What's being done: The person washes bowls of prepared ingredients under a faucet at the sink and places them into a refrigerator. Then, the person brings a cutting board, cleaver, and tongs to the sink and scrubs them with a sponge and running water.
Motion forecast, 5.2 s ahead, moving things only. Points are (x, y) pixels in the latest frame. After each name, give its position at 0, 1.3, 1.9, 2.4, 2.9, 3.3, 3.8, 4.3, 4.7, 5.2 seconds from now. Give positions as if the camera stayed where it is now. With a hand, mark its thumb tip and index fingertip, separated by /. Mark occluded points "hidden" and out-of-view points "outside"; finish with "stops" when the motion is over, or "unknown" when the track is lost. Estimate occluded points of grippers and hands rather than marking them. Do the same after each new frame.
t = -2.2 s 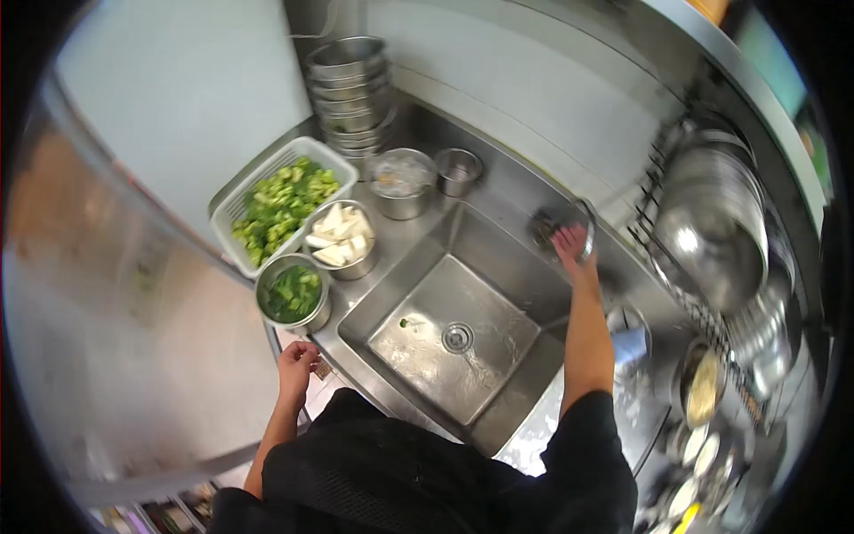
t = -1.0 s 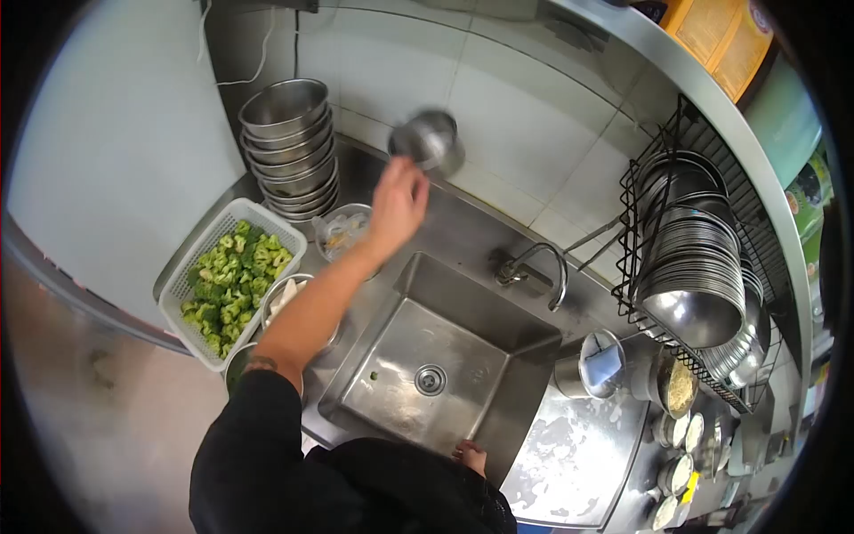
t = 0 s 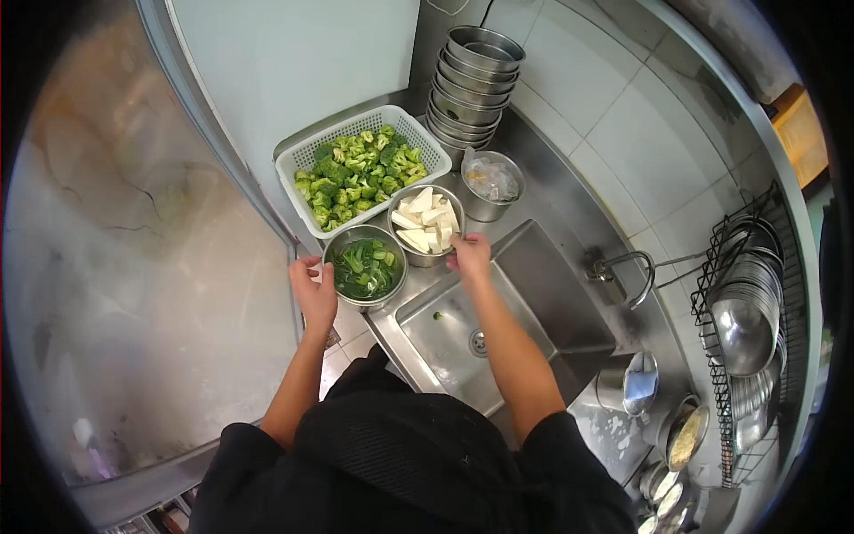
steel pot of tofu triangles: (426, 224) (515, 394) (532, 419) (519, 443) (514, 439) (490, 335) (432, 221) stops
steel bowl of leafy greens: (364, 266) (366, 267) (345, 240) (416, 274) (406, 261) (366, 274) (362, 281) (340, 264) (316, 264) (329, 272)
left hand: (326, 262)/(317, 259) (513, 387)/(519, 359) (326, 254)/(326, 251) (389, 260)/(381, 261) (380, 273)/(378, 262) (340, 278)/(334, 272) (328, 278)/(323, 266) (316, 258)/(309, 253) (293, 264)/(291, 251) (299, 279)/(293, 278)
right hand: (456, 229)/(467, 231) (528, 413)/(537, 417) (538, 450)/(545, 457) (516, 471)/(524, 479) (508, 469)/(516, 477) (504, 368)/(515, 374) (460, 256)/(463, 262) (447, 331)/(449, 314) (435, 333)/(431, 327) (452, 291)/(457, 288)

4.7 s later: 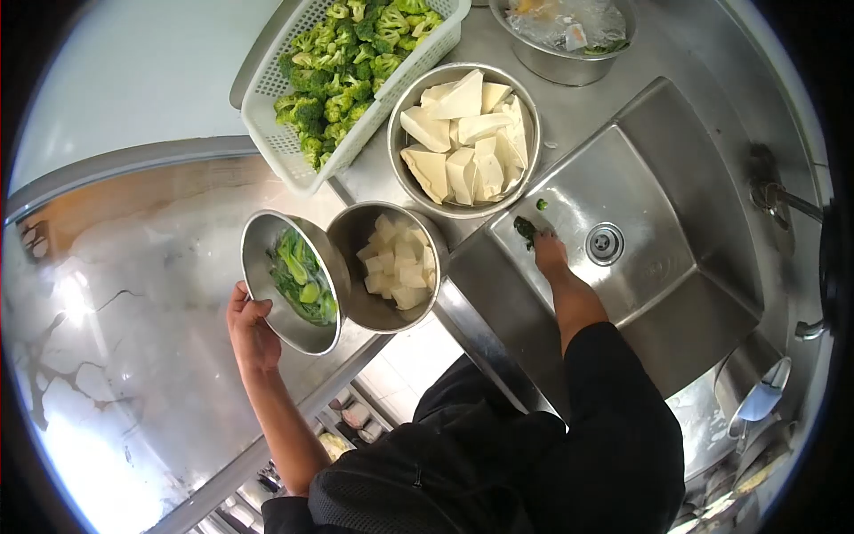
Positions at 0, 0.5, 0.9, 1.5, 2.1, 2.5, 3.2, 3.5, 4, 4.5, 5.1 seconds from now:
steel bowl of leafy greens: (294, 282) (323, 272) (358, 249) (365, 235) (396, 222) stops
steel pot of tofu cubes: (387, 266) (387, 266) (387, 266) (582, 322) (662, 326) (597, 300) (695, 314) (716, 294) (745, 310) (729, 315) (721, 294)
left hand: (264, 300)/(256, 284) (284, 304)/(275, 308) (302, 287)/(293, 292) (312, 250)/(307, 255) (589, 333)/(587, 310) (575, 303)/(563, 307) (692, 320)/(688, 320) (723, 391)/(727, 390) (731, 440)/(729, 455) (727, 301)/(729, 294) (715, 278)/(716, 277)
right hand: (541, 244)/(537, 235) (513, 278)/(519, 276) (391, 328)/(409, 308) (618, 354)/(628, 365) (685, 363)/(698, 368) (792, 239)/(794, 232) (700, 339)/(733, 321) (677, 295)/(730, 305) (707, 316)/(765, 314) (753, 291)/(756, 285) (766, 284)/(751, 287)

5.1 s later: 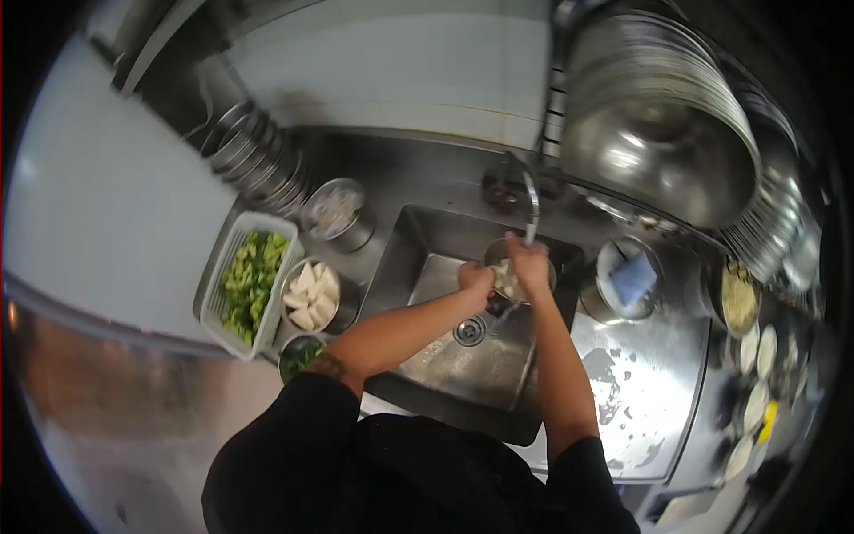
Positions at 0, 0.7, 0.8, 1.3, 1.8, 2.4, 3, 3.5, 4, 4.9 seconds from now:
steel bowl of leafy greens: (302, 356) (302, 356) (302, 356) (302, 356) (302, 356) (312, 361) (435, 338) (486, 302) (319, 358) (319, 353)
steel pot of tofu cubes: (514, 272) (501, 265) (505, 265) (507, 268) (435, 326) (344, 404) (291, 408) (298, 370) (255, 389) (317, 398)
left hand: (490, 269)/(490, 268) (477, 269)/(470, 264) (482, 269)/(475, 263) (483, 273)/(476, 266) (407, 338)/(398, 331) (326, 421)/(315, 418) (279, 431)/(270, 423) (292, 393)/(284, 398) (253, 359)/(260, 341) (281, 384)/(279, 385)
right hand: (511, 233)/(512, 246) (518, 211)/(515, 226) (517, 215)/(515, 224) (514, 222)/(516, 238) (524, 245)/(521, 244) (333, 345)/(343, 350) (455, 345)/(456, 337) (502, 333)/(510, 332) (327, 370)/(329, 355) (356, 356)/(358, 349)

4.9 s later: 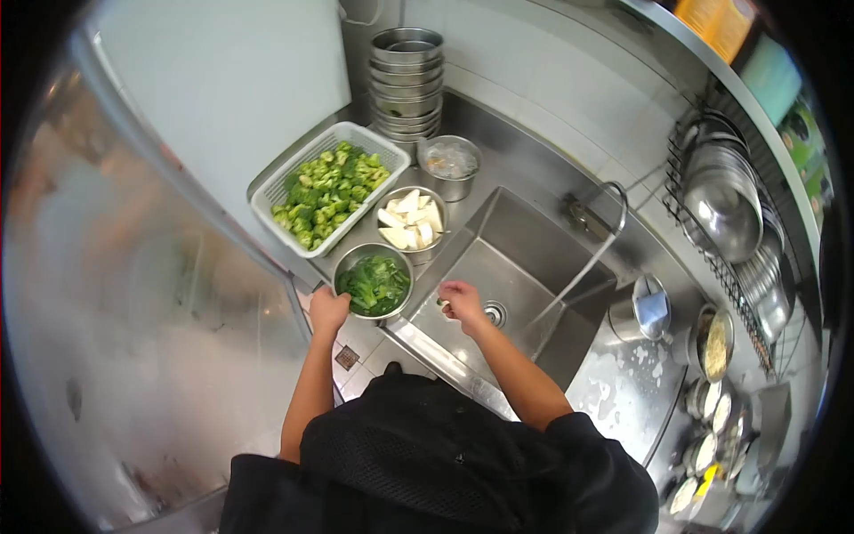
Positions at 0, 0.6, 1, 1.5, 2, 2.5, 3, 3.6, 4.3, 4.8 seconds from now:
steel pot of tofu triangles: (411, 222) (411, 222) (411, 222) (411, 222) (412, 225) (405, 262) (322, 326) (282, 384) (241, 310) (196, 302)
steel bowl of leafy greens: (372, 282) (374, 283) (375, 330) (373, 411) (367, 462) (350, 479) (271, 491) (222, 454) (125, 309) (135, 204)
steel pot of tofu cubes: (382, 319) (384, 321) (398, 362) (411, 413) (403, 459) hidden hidden hidden hidden hidden
left hand: (342, 293)/(333, 295) (341, 298)/(341, 299) (348, 353)/(349, 348) (363, 436)/(361, 432) (370, 485)/(369, 482) (363, 498)/(363, 499) (293, 507)/(292, 508) (235, 471)/(233, 472) (127, 326)/(126, 326) (130, 215)/(132, 214)
right hand: (441, 289)/(441, 284) (595, 245)/(589, 244) (582, 216)/(579, 223) (506, 211)/(500, 214) (436, 227)/(430, 222) (437, 261)/(424, 251) (349, 334)/(341, 323) (309, 409)/(307, 399) (249, 324)/(257, 316) (190, 321)/(205, 315)

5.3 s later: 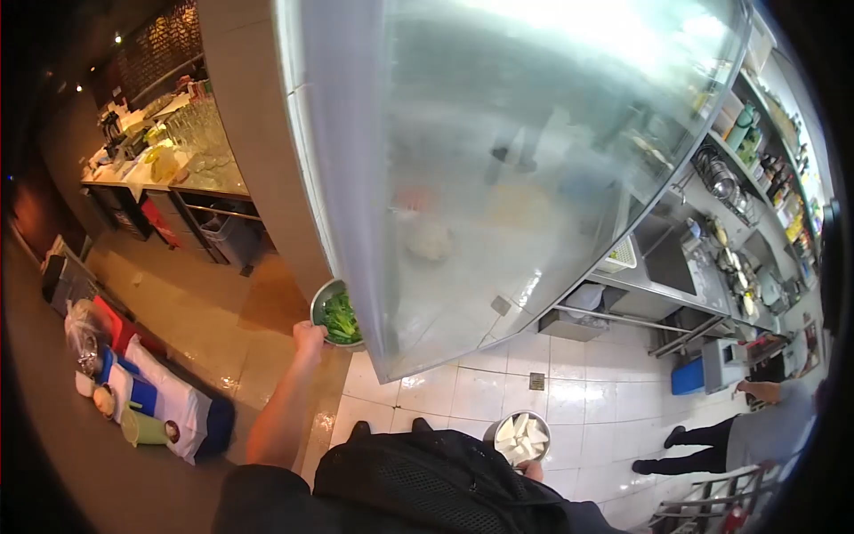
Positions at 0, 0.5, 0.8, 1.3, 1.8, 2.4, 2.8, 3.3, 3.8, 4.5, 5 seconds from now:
steel pot of tofu triangles: (519, 438) (498, 455) (504, 471) (534, 493) (523, 506) (513, 394) (509, 315) (515, 291) (519, 288) (508, 310) (493, 342)
steel bowl of leafy greens: (339, 315) (416, 363) (442, 390) (457, 383) (427, 349) (393, 351) (384, 334) (373, 351) (383, 352) (405, 340) (418, 336)
steel pot of tofu cubes: hidden hidden hidden hidden (446, 369) (417, 368) (409, 348) (401, 364) (411, 366) (430, 352) hidden
left hand: (325, 328)/(326, 325) (383, 364)/(383, 365) (412, 384)/(413, 382) (431, 383)/(433, 380) (407, 360)/(404, 356) (378, 365)/(377, 362) (369, 349)/(367, 343) (358, 367)/(355, 366) (367, 364)/(365, 365) (392, 350)/(388, 346) (401, 344)/(402, 340)
right hand: (519, 460)/(520, 459) (487, 470)/(487, 468) (500, 476)/(503, 470) (533, 495)/(534, 494) (518, 518)/(521, 514) (514, 412)/(516, 410) (513, 327)/(514, 327) (523, 298)/(524, 296) (526, 293)/(526, 292) (516, 320)/(516, 319) (503, 352)/(505, 351)

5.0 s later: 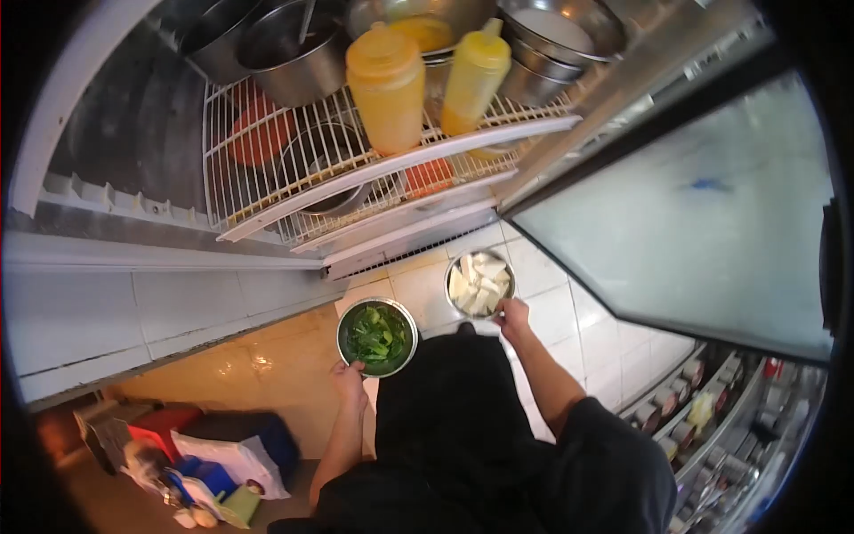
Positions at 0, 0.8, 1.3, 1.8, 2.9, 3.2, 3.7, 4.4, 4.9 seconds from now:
steel pot of tofu triangles: (479, 283) (477, 236) (470, 240) (471, 241) (469, 245) stops
steel bowl of leafy greens: (375, 336) (395, 265) (398, 264) (396, 263) (396, 274) (398, 271) (417, 277) (485, 224) (484, 209)
steel pot of tofu cubes: hidden hidden hidden hidden hidden hidden (441, 289) (490, 247) (485, 225)
left hand: (360, 362)/(358, 357) (368, 275)/(369, 279) (368, 263)/(365, 268) (370, 259)/(364, 265) (371, 268)/(361, 266) (411, 295)/(400, 294) (421, 300)/(416, 304) (480, 239)/(472, 239) (481, 216)/(475, 216)
right hand: (498, 300)/(500, 296) (497, 250)/(495, 246) (474, 268)/(492, 253) (472, 267)/(487, 256) stops

